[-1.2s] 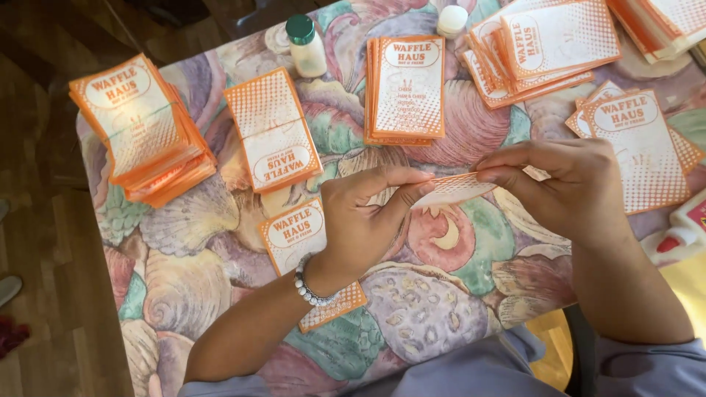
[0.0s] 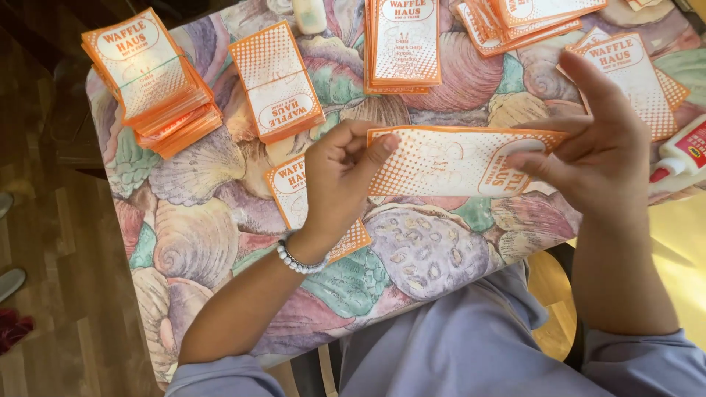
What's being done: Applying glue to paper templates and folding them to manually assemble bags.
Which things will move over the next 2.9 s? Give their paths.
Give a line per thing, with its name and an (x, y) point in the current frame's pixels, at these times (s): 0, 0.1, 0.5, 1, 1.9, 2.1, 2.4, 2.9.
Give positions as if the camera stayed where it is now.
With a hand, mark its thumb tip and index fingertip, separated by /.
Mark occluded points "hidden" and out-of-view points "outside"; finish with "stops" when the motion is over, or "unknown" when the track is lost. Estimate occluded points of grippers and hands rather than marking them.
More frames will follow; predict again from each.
orange and white Waffle Haus paper bag: (461, 162) (461, 160) (471, 159) (468, 166) (448, 189) (449, 186) (458, 184) (452, 186)
left hand: (394, 138)/(385, 144) (391, 140)/(381, 150) (394, 148)/(388, 146) (393, 149)/(387, 153) (427, 232)/(423, 179) (424, 233)/(420, 184) (415, 240)/(415, 192) (447, 269)/(437, 212)
right hand: (510, 163)/(569, 62) (527, 137)/(598, 58) (541, 129)/(617, 52) (532, 131)/(581, 69) (449, 177)/(430, 169) (464, 165)/(441, 161) (492, 144)/(473, 142) (508, 249)/(540, 189)

